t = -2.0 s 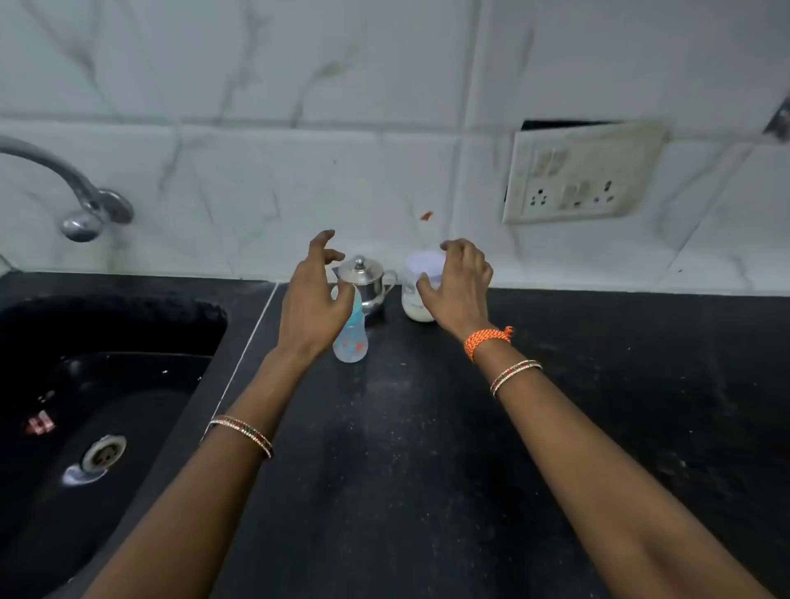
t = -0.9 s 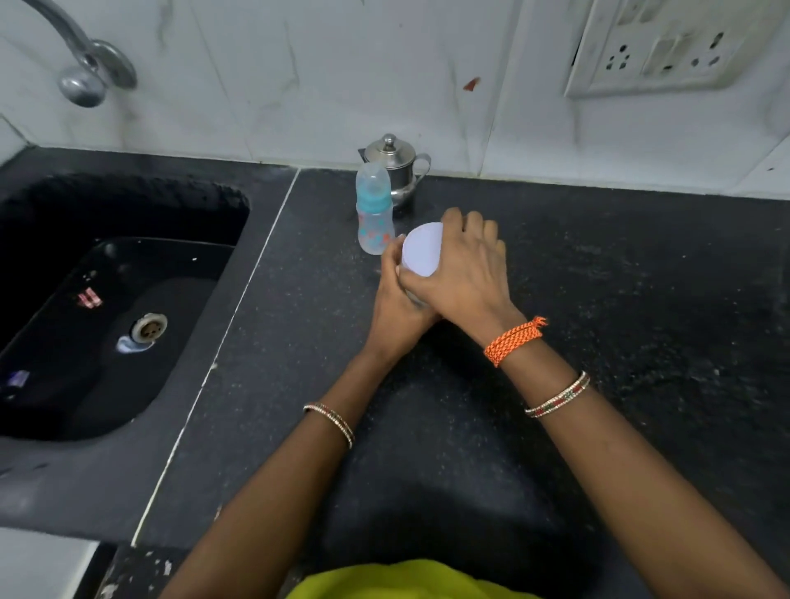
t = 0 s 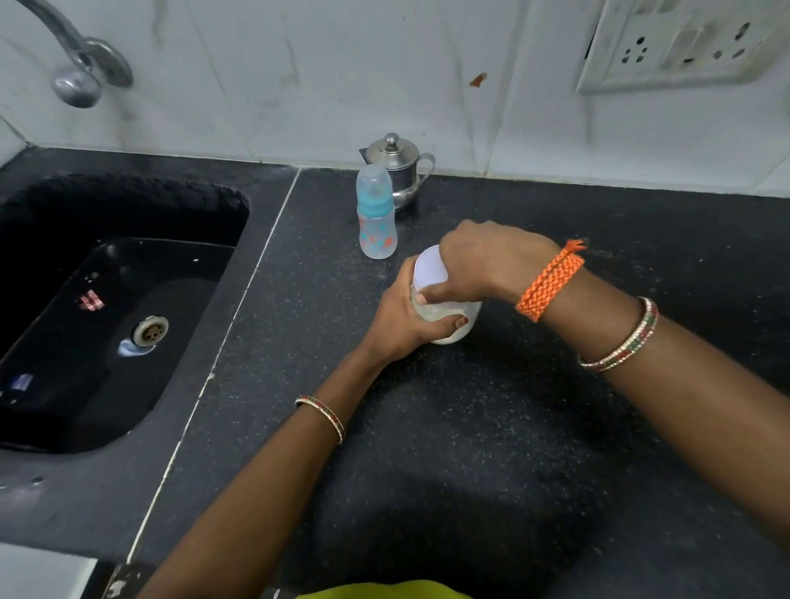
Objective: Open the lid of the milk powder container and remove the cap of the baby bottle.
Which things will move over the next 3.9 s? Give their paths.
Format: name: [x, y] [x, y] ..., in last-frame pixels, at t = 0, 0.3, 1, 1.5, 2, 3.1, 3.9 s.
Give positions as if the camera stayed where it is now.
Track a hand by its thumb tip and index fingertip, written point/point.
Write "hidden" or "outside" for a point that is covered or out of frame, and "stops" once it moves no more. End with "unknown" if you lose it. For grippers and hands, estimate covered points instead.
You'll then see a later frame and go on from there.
clear milk powder jar: [447, 316] [450, 313] [449, 321] [456, 309] [450, 282] stops
lavender round jar lid: [438, 269] [440, 273] [441, 277] [448, 266] [515, 283] [470, 355] [470, 355]
printed plastic baby bottle: [378, 235] [378, 235] [378, 235] [378, 235] [378, 235] [378, 235] [327, 327]
clear dome bottle cap: [374, 182] [374, 182] [374, 182] [374, 182] [374, 182] [374, 182] [347, 238]
teal bottle ring with nipple: [375, 204] [375, 204] [375, 204] [375, 204] [375, 204] [375, 204] [339, 267]
left hand: [464, 318]/[437, 252] [464, 321]/[439, 256] [466, 319]/[438, 251] [467, 315]/[440, 245] [460, 321]/[412, 241] [362, 264]/[332, 229] [338, 299]/[364, 301]
right hand: [419, 291]/[450, 260] [439, 305]/[432, 246] [454, 303]/[419, 244] [462, 295]/[413, 239] [474, 286]/[526, 263] [341, 202]/[372, 155] [313, 238]/[320, 253]

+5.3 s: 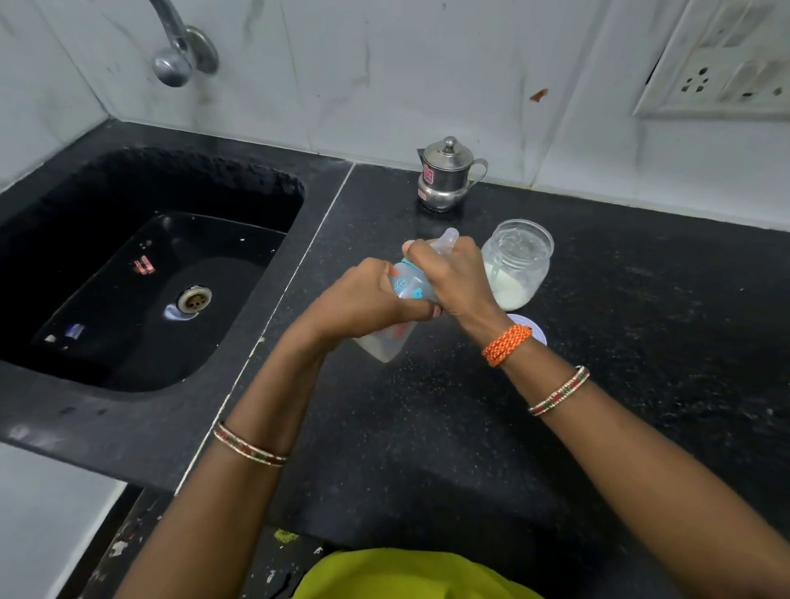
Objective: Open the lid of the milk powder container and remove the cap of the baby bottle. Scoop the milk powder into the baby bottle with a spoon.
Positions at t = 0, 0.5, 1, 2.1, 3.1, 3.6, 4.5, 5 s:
printed plastic baby bottle: [390, 324] [382, 326] [402, 341] [369, 301] stops
teal bottle ring with nipple: [422, 262] [393, 257] [415, 279] [434, 333] stops
left hand: [437, 306]/[413, 302] [402, 296]/[439, 308] [430, 332]/[438, 320] [419, 245]/[418, 209] [460, 272]/[465, 238] [461, 274]/[464, 245] [471, 282]/[471, 257] [473, 278]/[475, 254]
right hand: [409, 247]/[424, 280] [399, 270]/[374, 226] [410, 279]/[401, 236] [536, 221]/[521, 217] [502, 240]/[504, 238] [520, 219]/[524, 220] [518, 230]/[509, 228] [520, 216]/[519, 210]

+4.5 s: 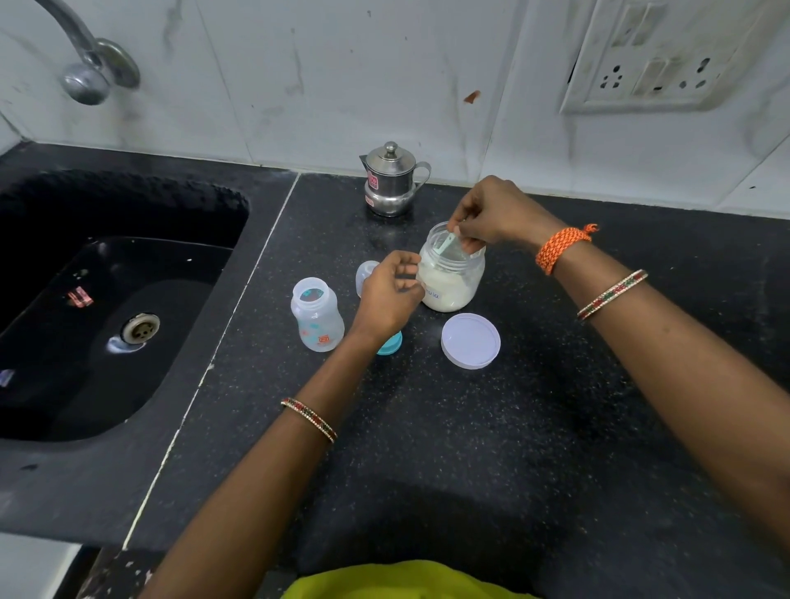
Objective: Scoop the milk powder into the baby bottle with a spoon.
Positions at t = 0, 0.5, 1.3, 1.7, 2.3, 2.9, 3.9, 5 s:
printed plastic baby bottle: [317, 316] [317, 316] [317, 316] [317, 316] [317, 316] [317, 316] [316, 317] [325, 286]
mint green measuring scoop: [443, 248] [454, 250] [451, 260] [454, 260] [457, 262] [461, 255] [324, 272] [313, 258]
left hand: [421, 286]/[419, 261] [422, 282]/[422, 258] [418, 286]/[421, 265] [415, 285]/[416, 261] [413, 286]/[414, 261] [412, 285]/[415, 259] [331, 342]/[296, 294] [343, 296]/[316, 263]
right hand: [460, 232]/[452, 230] [461, 218]/[460, 211] [452, 248]/[453, 242] [466, 238]/[465, 235] [467, 240]/[468, 237] [482, 235]/[479, 232] [357, 239]/[354, 241] [376, 277]/[345, 253]

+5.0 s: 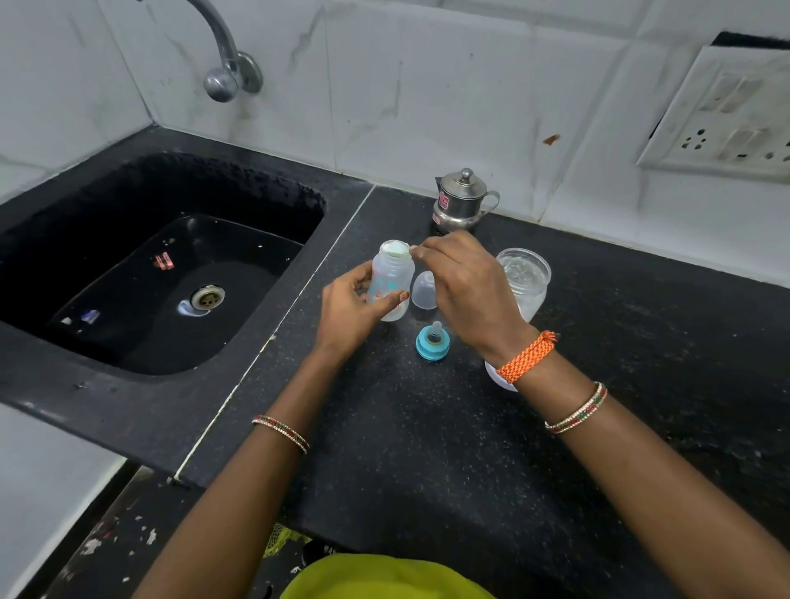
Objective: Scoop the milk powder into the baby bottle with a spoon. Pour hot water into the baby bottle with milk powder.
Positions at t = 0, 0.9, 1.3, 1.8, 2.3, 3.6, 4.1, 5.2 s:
printed plastic baby bottle: [391, 283] [384, 298] [386, 291] [386, 291] [386, 291] [386, 291] [385, 297] [384, 298]
mint green measuring scoop: [400, 249] [394, 264] [514, 234] [522, 282] [522, 292] stops
small lidded steel kettle: [460, 201] [460, 201] [460, 201] [460, 201] [460, 201] [485, 166] [448, 252] [453, 240]
left hand: [405, 295]/[385, 262] [396, 314]/[378, 281] [339, 321]/[345, 299] [461, 293]/[482, 290] [459, 233]/[481, 226] [360, 242]/[370, 230] [399, 320]/[384, 284] [398, 326]/[380, 286]
right hand: [443, 282]/[420, 254] [438, 272]/[415, 250] [564, 227]/[543, 214] [528, 261]/[524, 262] [531, 267]/[520, 272] [509, 163]/[543, 158] [462, 239]/[490, 231] [456, 224]/[489, 210]

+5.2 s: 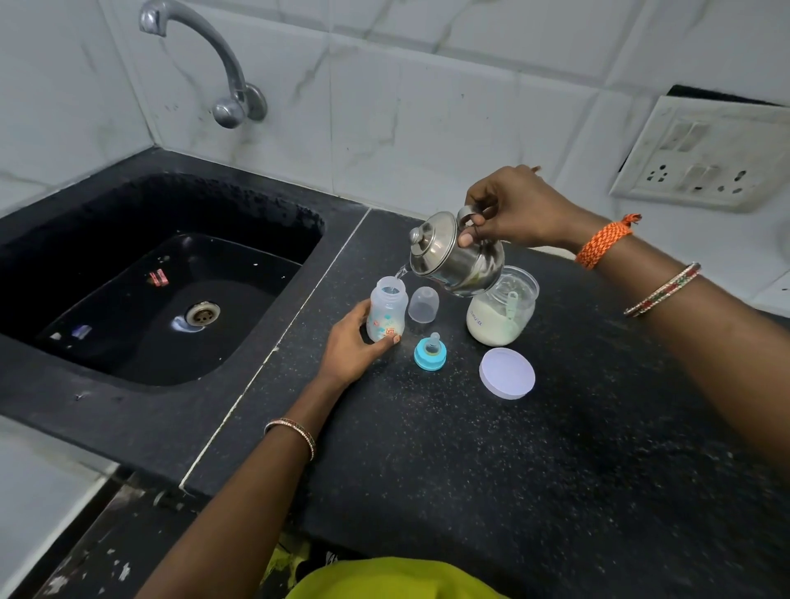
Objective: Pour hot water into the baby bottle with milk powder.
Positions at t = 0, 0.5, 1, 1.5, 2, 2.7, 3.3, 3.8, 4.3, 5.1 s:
small lidded steel kettle: [454, 254] [463, 244] [462, 245] [462, 247] [459, 247] [458, 246] [456, 256] [446, 265] stops
left hand: [398, 338]/[380, 301] [399, 344]/[359, 285] [398, 344]/[362, 287] [397, 343]/[365, 289] [397, 343]/[365, 290] [396, 342]/[372, 292] [395, 341]/[376, 302] [394, 341]/[375, 305] [394, 340]/[375, 304] [396, 342]/[376, 298]
right hand: [455, 241]/[486, 229] [463, 230]/[490, 216] [462, 231]/[490, 217] [462, 234]/[489, 221] [456, 235]/[485, 222] [456, 236]/[483, 221] [455, 237]/[482, 228] [441, 252]/[466, 241] [439, 254]/[466, 242] [446, 248]/[465, 242]

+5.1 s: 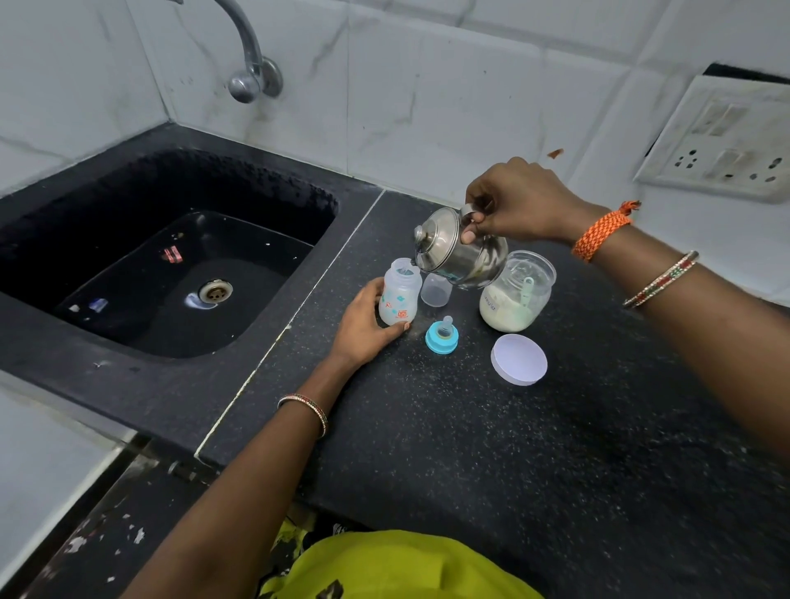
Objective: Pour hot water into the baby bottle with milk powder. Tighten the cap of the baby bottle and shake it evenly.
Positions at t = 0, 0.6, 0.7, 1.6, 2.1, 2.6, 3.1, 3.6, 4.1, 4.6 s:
teal bottle ring with nipple: [442, 336] [442, 336] [442, 336] [442, 336] [442, 336] [442, 336] [442, 336] [442, 336] [442, 336] [427, 251]
small lidded steel kettle: [460, 248] [460, 248] [460, 249] [460, 246] [461, 245] [458, 262] [483, 205] [464, 215] [471, 200] [471, 200]
right hand: [464, 230]/[484, 224] [463, 228]/[483, 221] [463, 229]/[482, 221] [469, 216]/[474, 213] [474, 213]/[478, 212] [480, 251]/[501, 245] [509, 210]/[521, 205] [490, 209]/[501, 198] [446, 292]/[439, 288] [426, 271]/[418, 242]

